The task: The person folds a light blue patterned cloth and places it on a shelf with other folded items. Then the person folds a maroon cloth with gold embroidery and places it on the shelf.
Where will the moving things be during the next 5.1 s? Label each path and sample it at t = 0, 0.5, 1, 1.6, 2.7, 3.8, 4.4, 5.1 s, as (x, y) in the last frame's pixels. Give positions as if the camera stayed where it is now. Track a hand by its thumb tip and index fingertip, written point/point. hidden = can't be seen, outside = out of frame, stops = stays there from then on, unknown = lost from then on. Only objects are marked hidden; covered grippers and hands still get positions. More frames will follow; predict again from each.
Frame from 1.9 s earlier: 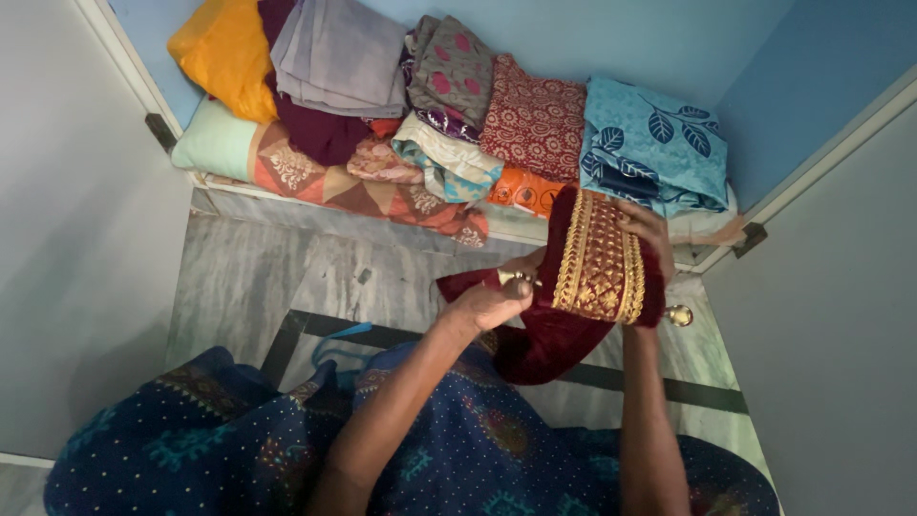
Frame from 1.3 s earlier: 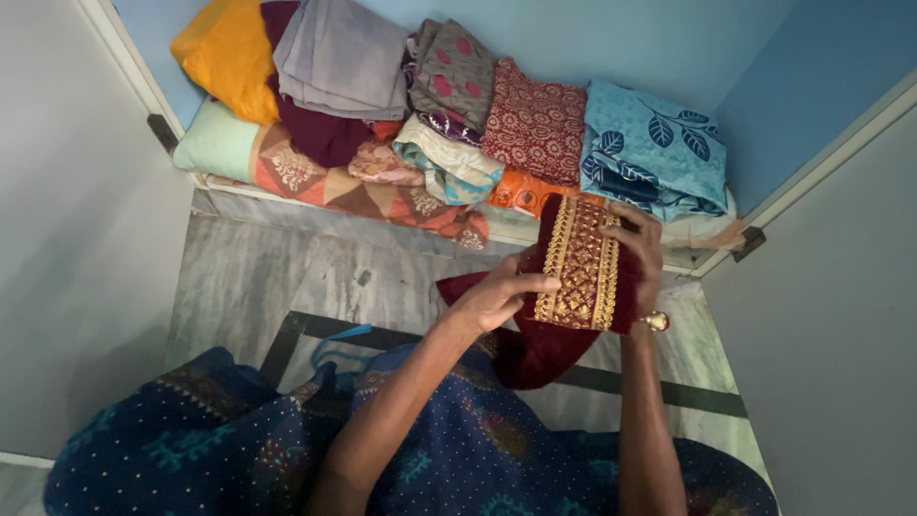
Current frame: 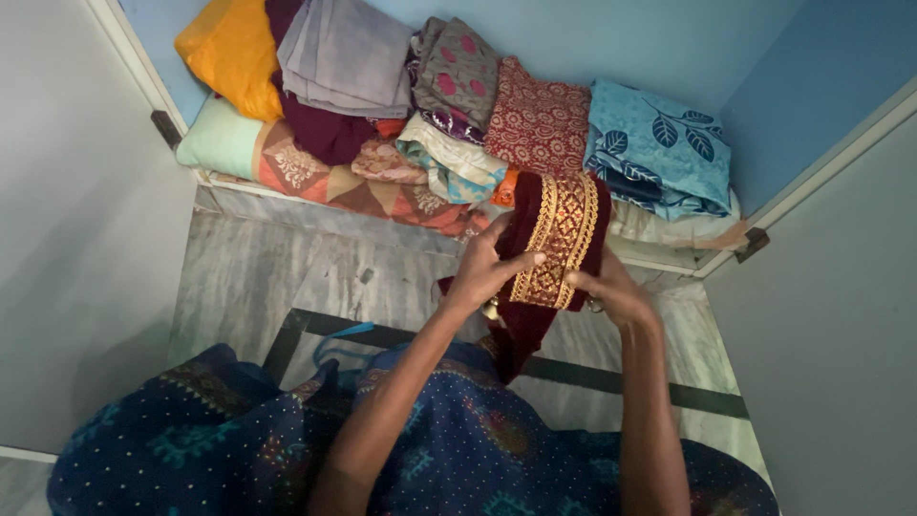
maroon cloth with gold embroidery: (552, 255) (573, 244) (611, 235) (614, 236) (605, 239) (584, 272) (563, 278) (532, 260)
left hand: (541, 256)/(531, 213) (548, 273)/(526, 200) (528, 238)/(541, 262) (554, 271)/(555, 271) (554, 298)/(556, 282) (515, 249)/(554, 252) (532, 253)/(559, 253) (523, 264)/(524, 210)
right hand: (562, 278)/(581, 228) (567, 262)/(578, 236) (626, 247)/(656, 219) (625, 236)/(659, 216) (608, 241)/(646, 224) (602, 252)/(613, 227) (596, 248)/(590, 241) (620, 230)/(624, 198)

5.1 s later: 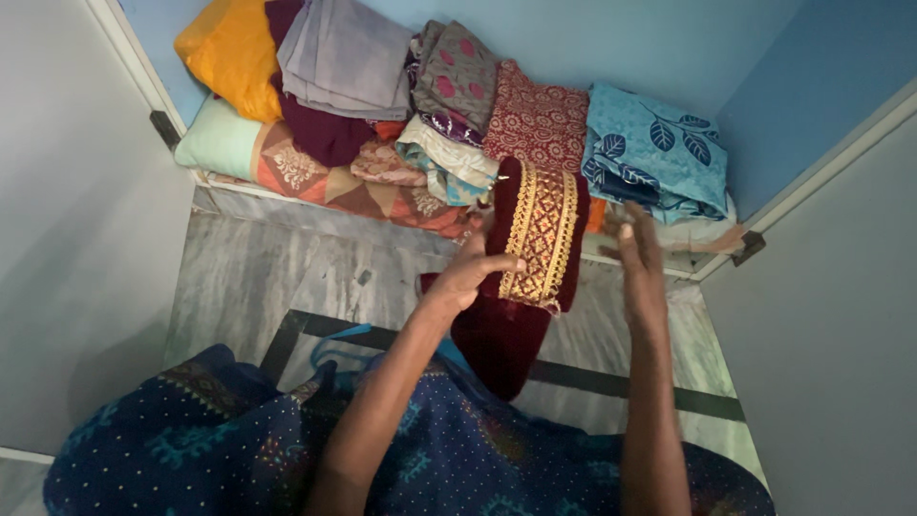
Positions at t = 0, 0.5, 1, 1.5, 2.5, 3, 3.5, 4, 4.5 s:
maroon cloth with gold embroidery: (532, 261) (534, 258) (556, 246) (575, 240) (606, 233) (613, 239) (592, 266) (589, 267) (577, 271)
left hand: (523, 265)/(524, 212) (526, 260)/(520, 200) (542, 277)/(534, 211) (555, 289)/(547, 221) (548, 300)/(552, 269) (551, 294)/(541, 286) (543, 297)/(559, 263) (554, 303)/(573, 266) (514, 259)/(548, 262)
right hand: (619, 232)/(623, 200) (542, 258)/(556, 233) (571, 258)/(584, 229) (576, 252)/(587, 227) (590, 256)/(632, 217) (599, 255)/(621, 226) (609, 264)/(621, 233) (621, 247)/(628, 229) (616, 246)/(616, 231)

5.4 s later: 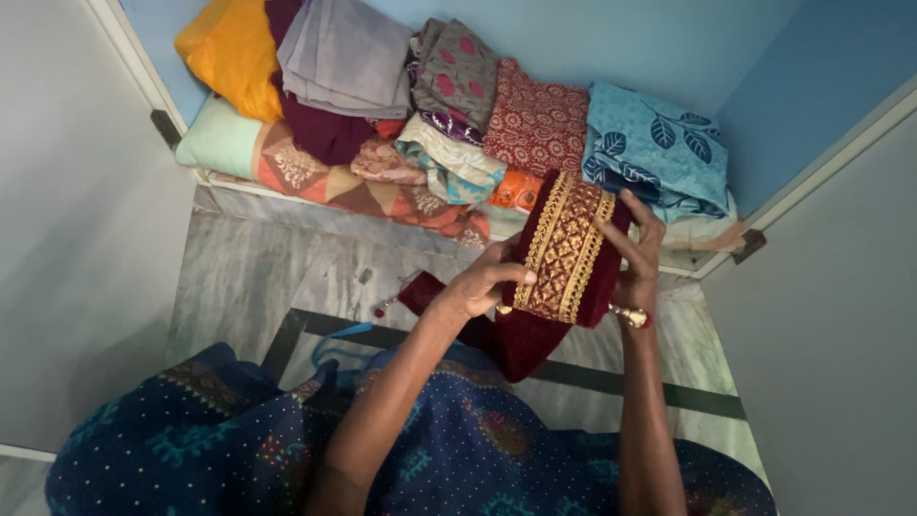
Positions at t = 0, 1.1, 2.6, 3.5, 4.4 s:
maroon cloth with gold embroidery: (560, 264) (552, 250) (578, 166) (563, 222) (538, 259)
left hand: (533, 279)/(552, 241) (537, 264)/(525, 205) (493, 281)/(498, 254) (502, 273)/(509, 241) (480, 231)/(510, 230)
right hand: (584, 247)/(598, 221) (559, 267)/(566, 238) (594, 190)/(603, 140) (559, 257)/(594, 222) (571, 238)/(568, 219)

